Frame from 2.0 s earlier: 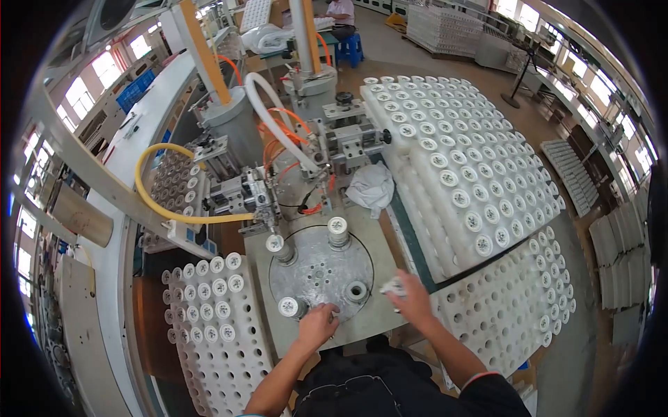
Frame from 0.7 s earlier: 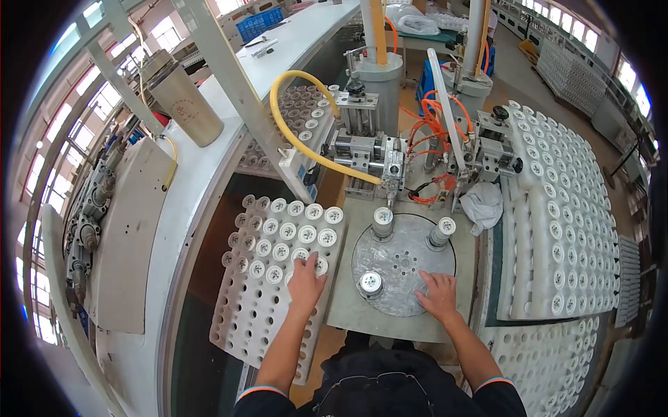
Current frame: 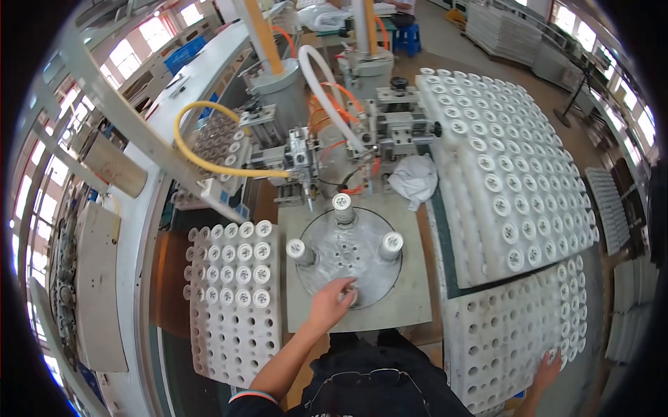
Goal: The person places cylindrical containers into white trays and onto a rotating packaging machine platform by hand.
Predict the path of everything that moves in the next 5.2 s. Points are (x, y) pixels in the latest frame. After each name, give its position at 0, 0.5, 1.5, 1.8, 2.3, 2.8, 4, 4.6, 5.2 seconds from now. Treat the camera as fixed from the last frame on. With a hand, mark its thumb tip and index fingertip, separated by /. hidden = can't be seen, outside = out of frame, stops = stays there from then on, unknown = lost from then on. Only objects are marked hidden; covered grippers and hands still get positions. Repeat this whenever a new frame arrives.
white cylindrical cup: (341, 202) (341, 202) (341, 202) (341, 202) (341, 202) (341, 202) (340, 286) (326, 291) (185, 350)
white cylindrical cup: (392, 242) (380, 278) (389, 271) (266, 309) (184, 312) hidden hidden hidden hidden
white cylindrical cup: (553, 357) (556, 350) (412, 279) (402, 278) (384, 277) (310, 216) stops
left hand: (354, 299)/(351, 276) (379, 289)/(382, 277) (385, 284)/(387, 258) (275, 319)/(260, 296) (195, 321)/(177, 305) (258, 307)/(252, 295) (344, 291)/(343, 278) (322, 307)/(315, 282) (199, 361)/(175, 344)
right hand: (549, 356)/(562, 350) (547, 341)/(565, 330) (410, 265)/(422, 245) (368, 277)/(361, 255) (380, 296)/(382, 276) (544, 305)/(554, 297) (361, 311)/(362, 284) (375, 277)/(372, 254) (383, 284)/(387, 261)

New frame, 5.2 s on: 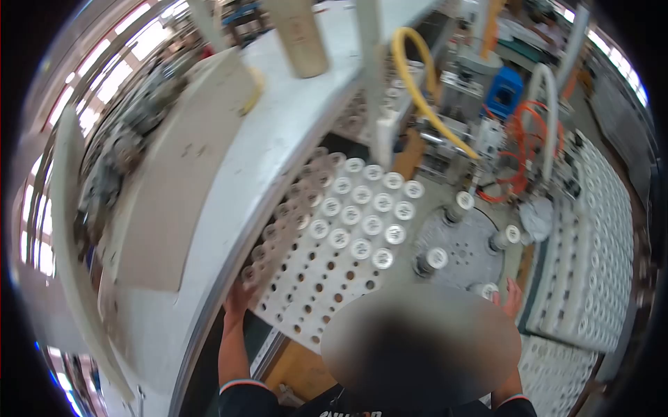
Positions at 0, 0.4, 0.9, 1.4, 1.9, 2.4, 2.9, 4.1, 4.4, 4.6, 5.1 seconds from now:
white cylindrical cup: (464, 200) (464, 200) (464, 200) (464, 200) (464, 200) (464, 200) (464, 200) (464, 200) (460, 270) (433, 283) (265, 291)
white cylindrical cup: (512, 235) (512, 235) (502, 295) (493, 299) (452, 286) (288, 244) hidden hidden hidden hidden hidden
white cylindrical cup: (491, 292) (461, 269) (461, 269) (461, 269) (491, 280) (476, 210) stops
white cylindrical cup: hidden hidden hidden hidden hidden hidden hidden (561, 415) (546, 347) (492, 296) (441, 260)

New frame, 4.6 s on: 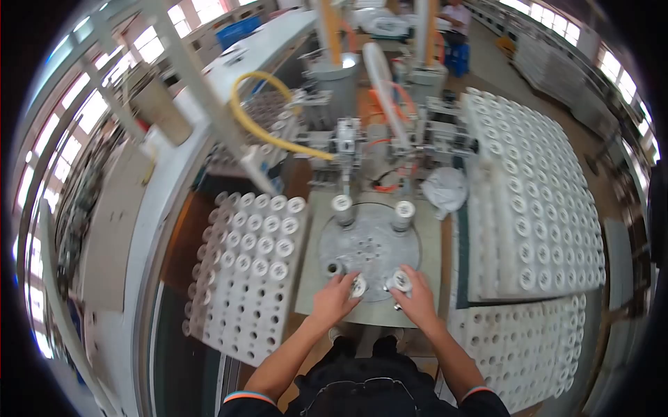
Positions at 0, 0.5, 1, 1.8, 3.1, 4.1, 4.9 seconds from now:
white cylindrical cup: (357, 285) (197, 321) (202, 317) hidden hidden hidden hidden
white cylindrical cup: (405, 210) (405, 210) (405, 210) (405, 210) (299, 304) (221, 280) hidden
white cylindrical cup: (341, 203) (341, 203) (341, 203) (341, 203) (341, 203) (341, 203) (399, 283)
white cylindrical cup: (402, 280) (343, 261) (410, 218) stops
white cylindrical cup: hidden hidden hidden hidden (471, 304) (355, 200) (355, 200)
left hand: (358, 301)/(356, 273) (201, 327)/(187, 312) (211, 336)/(190, 318) (382, 286)/(382, 258) (308, 313)/(294, 288) (230, 309)/(213, 285) (399, 284)/(404, 273)
right hand: (393, 290)/(405, 265) (332, 280)/(333, 253) (384, 307)/(394, 286) (415, 302)/(420, 288) (469, 312)/(487, 296) (313, 266)/(309, 248) (566, 345)/(579, 341)

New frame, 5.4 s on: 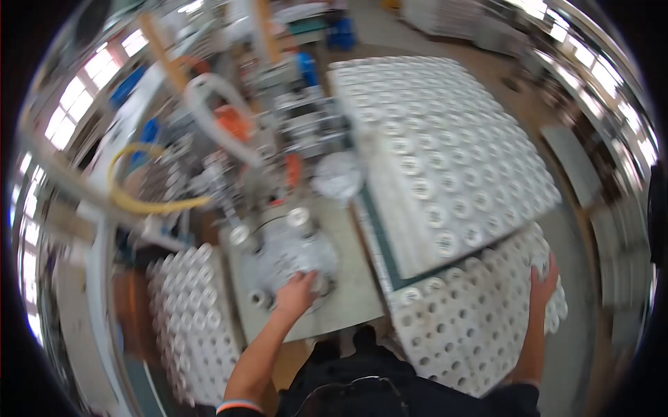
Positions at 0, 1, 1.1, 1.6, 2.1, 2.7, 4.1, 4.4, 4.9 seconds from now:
white cylindrical cup: (318, 284) (191, 381) (192, 381) hidden hidden hidden hidden hidden hidden
white cylindrical cup: (299, 218) (299, 218) (299, 218) (299, 218) (321, 284) (322, 285) (184, 343) (181, 341) hidden
white cylindrical cup: (240, 236) (240, 236) (240, 236) (240, 236) (240, 236) (240, 236) (240, 236) (240, 236) (317, 287)
white cylindrical cup: (541, 261) (259, 234) stops
white cylindrical cup: hidden hidden hidden hidden (549, 309) (555, 306) (240, 233) stops
left hand: (314, 296)/(315, 271) (205, 389)/(182, 375) (209, 392)/(183, 380) (206, 364)/(200, 354) (319, 292)/(323, 275) (319, 298)/(319, 269) (208, 363)/(182, 347) (234, 340)/(225, 325) (315, 292)/(315, 277)
right hand: (534, 267)/(551, 253) (283, 306)/(279, 279) (283, 303)/(278, 279) (243, 310)/(224, 294) (542, 307)/(555, 301) (547, 311)/(563, 301) (242, 304)/(226, 288) (250, 312)/(236, 294) (537, 247)/(550, 239)

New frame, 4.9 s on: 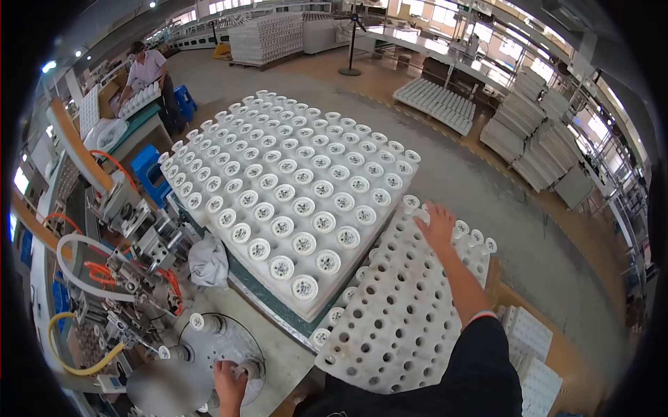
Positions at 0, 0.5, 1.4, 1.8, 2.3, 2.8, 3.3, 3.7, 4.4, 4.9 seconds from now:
white cylindrical cup: (244, 370) (250, 366) outside outside hidden hidden hidden hidden hidden hidden
white cylindrical cup: (197, 322) (197, 322) (197, 322) (197, 322) (197, 322) (244, 377) (231, 407) outside outside hidden
white cylindrical cup: (423, 216) (412, 201) (209, 384) (167, 353) stops
white cylindrical cup: hidden hidden hidden hidden hidden hidden hidden (440, 220) outside (159, 374)
left hand: (242, 376)/(233, 365) (252, 378)/(234, 357) outside outside outside (246, 384)/(237, 374) (249, 376)/(232, 360) outside outside (227, 396)/(210, 384)
right hand: (417, 219)/(427, 202) (408, 209)/(411, 191) (216, 411)/(188, 399) (210, 404)/(190, 393) outside/(186, 412) (432, 227)/(441, 214) (442, 227)/(447, 209) (423, 220)/(431, 208) outside/(224, 403) (236, 409)/(219, 401)

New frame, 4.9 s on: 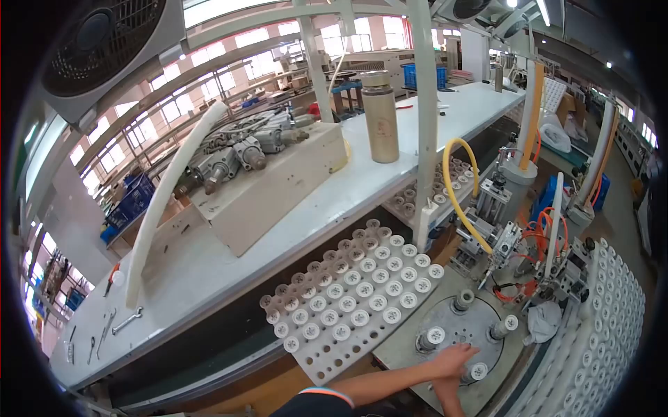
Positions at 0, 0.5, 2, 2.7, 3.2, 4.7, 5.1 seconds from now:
white cylindrical cup: (510, 323) (510, 323) (359, 372) (322, 347) (322, 347) hidden hidden
white cylindrical cup: (435, 336) (435, 336) (435, 336) (435, 336) (435, 336) (381, 334) (353, 347)
white cylindrical cup: hidden hidden hidden (443, 340) (436, 328) stops
left hand: (461, 367)/(474, 351) (459, 357)/(464, 349) (357, 381)/(357, 358) (316, 366)/(311, 337) (315, 375)/(317, 352) (358, 358)/(358, 337) (305, 367)/(294, 353)
right hand: (435, 368)/(446, 353) (468, 366)/(473, 353) unknown

